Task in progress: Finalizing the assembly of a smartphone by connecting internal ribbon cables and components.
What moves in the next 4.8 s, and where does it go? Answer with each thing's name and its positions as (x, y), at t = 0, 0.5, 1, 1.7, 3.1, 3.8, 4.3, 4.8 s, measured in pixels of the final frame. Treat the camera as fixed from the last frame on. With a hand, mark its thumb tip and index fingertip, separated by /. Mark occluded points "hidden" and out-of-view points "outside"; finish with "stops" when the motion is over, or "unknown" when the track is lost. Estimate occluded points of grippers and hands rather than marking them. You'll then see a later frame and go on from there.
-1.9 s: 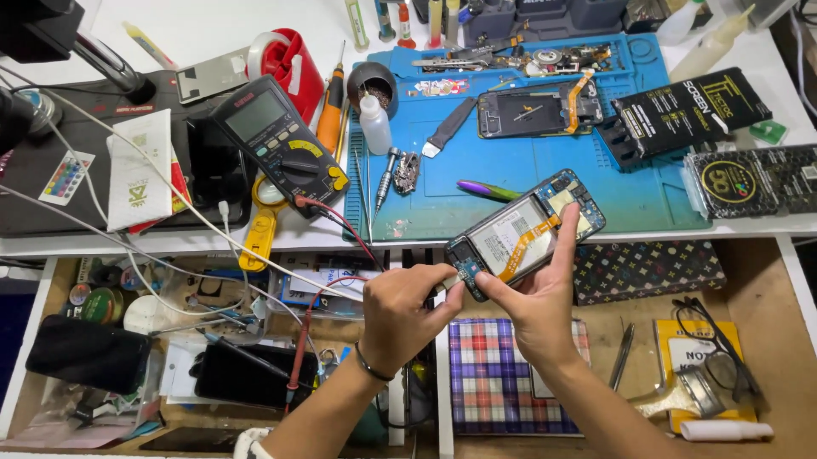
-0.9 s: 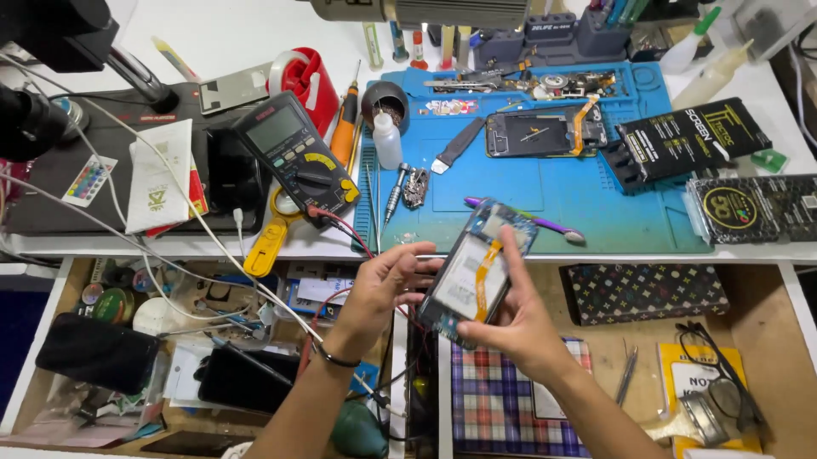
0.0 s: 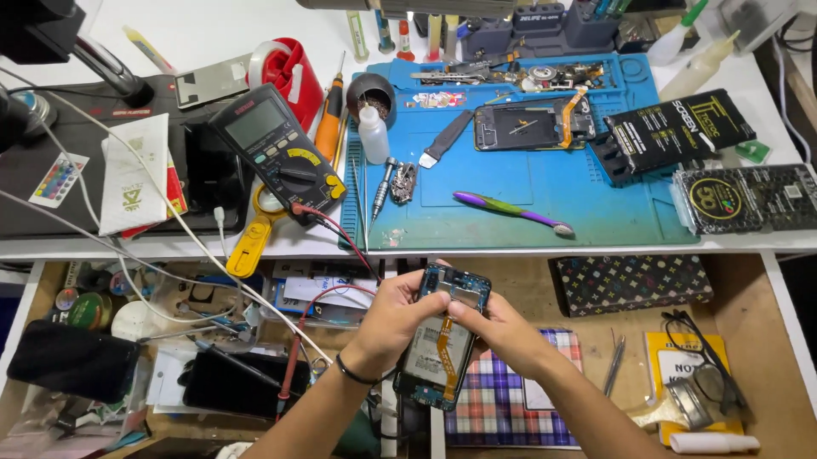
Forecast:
opened smartphone with exposed battery: (443, 335) (443, 336) (510, 264) (540, 259) (602, 289) (589, 291) stops
left hand: (452, 294)/(457, 296) (449, 300)/(426, 240) (430, 282)/(452, 264) (464, 289)/(481, 264) (651, 266)/(669, 263) (629, 273)/(634, 271) (629, 271)/(630, 266) (624, 273)/(622, 267)
right hand: (448, 303)/(437, 302) (455, 297)/(448, 315) (545, 233)/(522, 237) (576, 242)/(531, 227) (601, 278)/(591, 274) (584, 279)/(578, 281) stops

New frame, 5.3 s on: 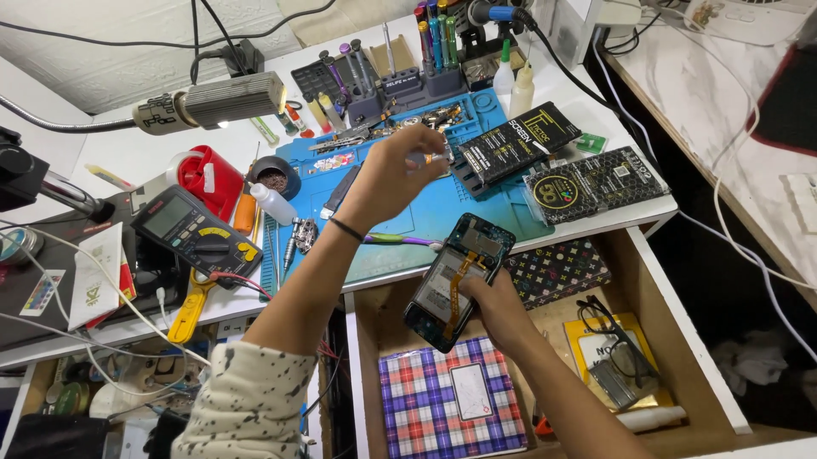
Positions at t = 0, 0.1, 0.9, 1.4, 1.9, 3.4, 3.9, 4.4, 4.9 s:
opened smartphone with exposed battery: (458, 282) (461, 278) (463, 278) (458, 276) (428, 269) (418, 281) (419, 285) (422, 289) (415, 300)
orange ribbon cable: (427, 151) (427, 151) (423, 149) (386, 258) (379, 278) (398, 286) (401, 289) (406, 295) (403, 304)
left hand: (446, 167)/(439, 153) (424, 146)/(424, 136) (418, 144)/(417, 149) (384, 269)/(391, 273) (380, 284)/(385, 285) (398, 298)/(404, 298) (401, 305)/(401, 304) (397, 298)/(392, 296) (394, 293)/(396, 276)
right hand: (455, 279)/(455, 272) (459, 277)/(465, 269) (460, 270)/(470, 262) (460, 257)/(441, 259) (434, 249)/(414, 250) (403, 283)/(404, 268) (399, 289)/(399, 276) (408, 296)/(409, 282) (404, 311)/(406, 290)

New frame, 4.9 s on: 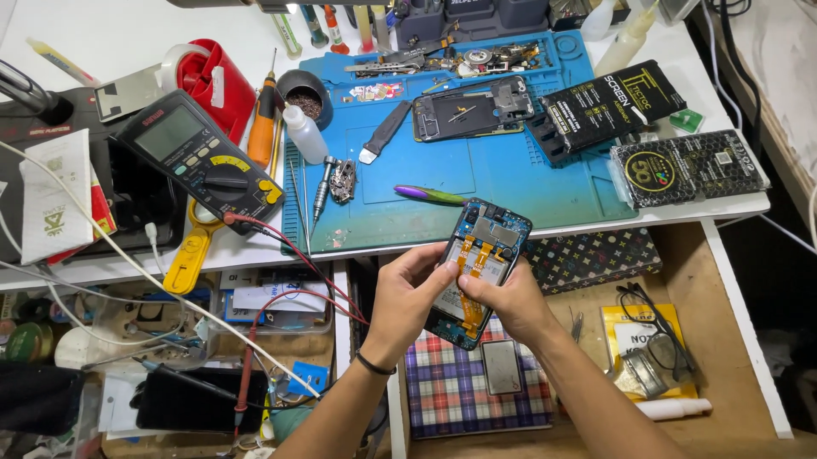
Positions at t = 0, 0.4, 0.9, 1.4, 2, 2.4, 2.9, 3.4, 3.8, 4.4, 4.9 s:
opened smartphone with exposed battery: (475, 273) (474, 274) (474, 275) (467, 279) (452, 293) (452, 293) (452, 296) (457, 288) (449, 299) (443, 307) (470, 276)
orange ribbon cable: (462, 277) (462, 280) (461, 280) (453, 284) (439, 298) (439, 298) (436, 303) (442, 294) (435, 305) (430, 312) (456, 280)
left hand: (461, 264)/(457, 243) (461, 266)/(458, 245) (460, 266)/(458, 248) (443, 259)/(434, 232) (450, 258)/(454, 244) (447, 261)/(453, 250) (446, 263)/(449, 258) (448, 255)/(454, 239) (445, 252)/(452, 240) (446, 256)/(451, 246) (441, 250)/(453, 240)
right hand: (457, 283)/(456, 258) (454, 284)/(453, 261) (456, 285)/(453, 262) (448, 291)/(447, 271) (435, 301)/(432, 288) (437, 299)/(434, 288) (432, 299)/(429, 292) (434, 289)/(430, 276) (431, 303)/(430, 301) (433, 308)/(432, 307) (457, 274)/(451, 256)

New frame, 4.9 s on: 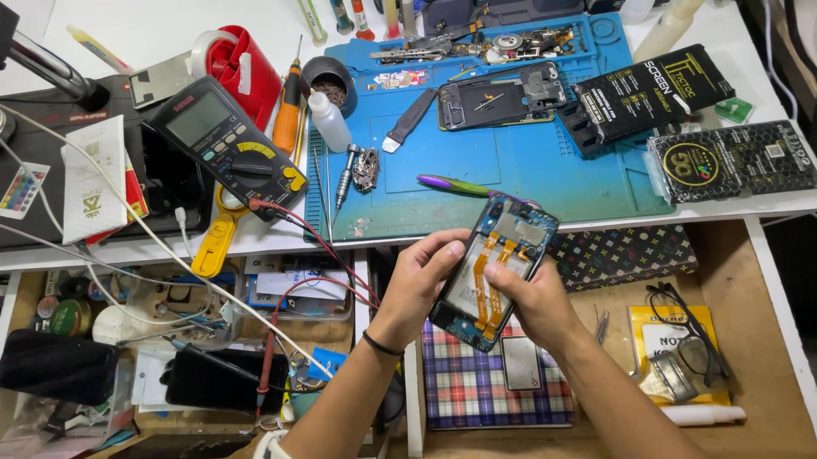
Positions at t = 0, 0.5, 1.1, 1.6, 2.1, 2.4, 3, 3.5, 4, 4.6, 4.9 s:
opened smartphone with exposed battery: (494, 270) (547, 232) (545, 236) (542, 236) (542, 235) (543, 235) (543, 236) (472, 301) (464, 293) (479, 302) (478, 300)
orange ribbon cable: (480, 274) (528, 232) (526, 236) (522, 236) (522, 235) (523, 235) (523, 236) (456, 305) (449, 300) (464, 307) (463, 305)
left hand: (466, 243)/(478, 234) (496, 270)/(496, 257) (502, 277)/(497, 260) (496, 275)/(493, 257) (498, 276)/(492, 258) (498, 273)/(496, 257) (498, 273)/(496, 256) (464, 259)/(468, 244) (469, 255)/(470, 244) (482, 263)/(486, 244) (462, 252)/(477, 231)
right hand: (481, 268)/(475, 249) (533, 234)/(544, 216) (521, 241)/(542, 213) (525, 239)/(541, 212) (530, 239)/(539, 213) (527, 239)/(542, 216) (527, 240)/(536, 217) (460, 315)/(453, 297) (476, 277)/(475, 290) (494, 257)/(493, 292) (493, 247)/(483, 279)

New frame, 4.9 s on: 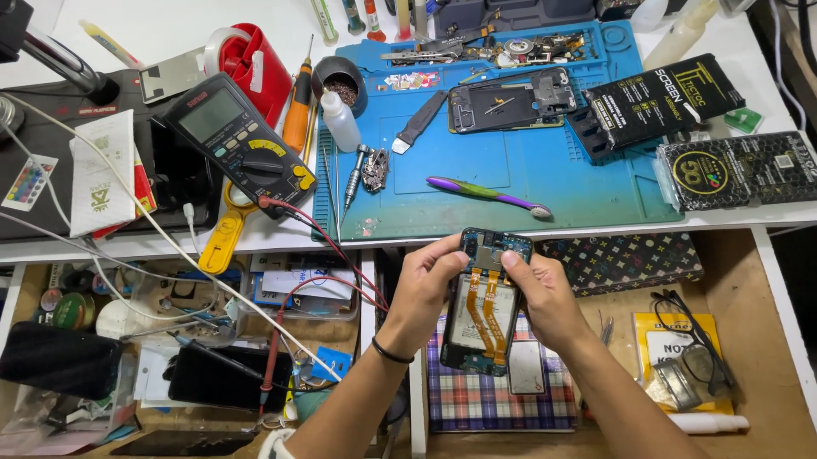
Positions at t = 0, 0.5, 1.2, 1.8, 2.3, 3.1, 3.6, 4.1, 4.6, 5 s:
opened smartphone with exposed battery: (486, 302) (516, 267) (522, 252) (485, 287) (474, 296) stops
orange ribbon cable: (471, 306) (504, 271) (509, 256) (469, 299) (460, 305) stops
left hand: (471, 254)/(487, 232) (467, 258)/(484, 243) (473, 250)/(487, 239) (499, 275)/(492, 236) (495, 275)/(487, 249) stops
right hand: (502, 249)/(492, 281) (555, 215)/(538, 241) (568, 208)/(544, 224) (513, 248)/(498, 273) (501, 266)/(488, 297) (495, 267)/(483, 296) (497, 266)/(494, 293) stops

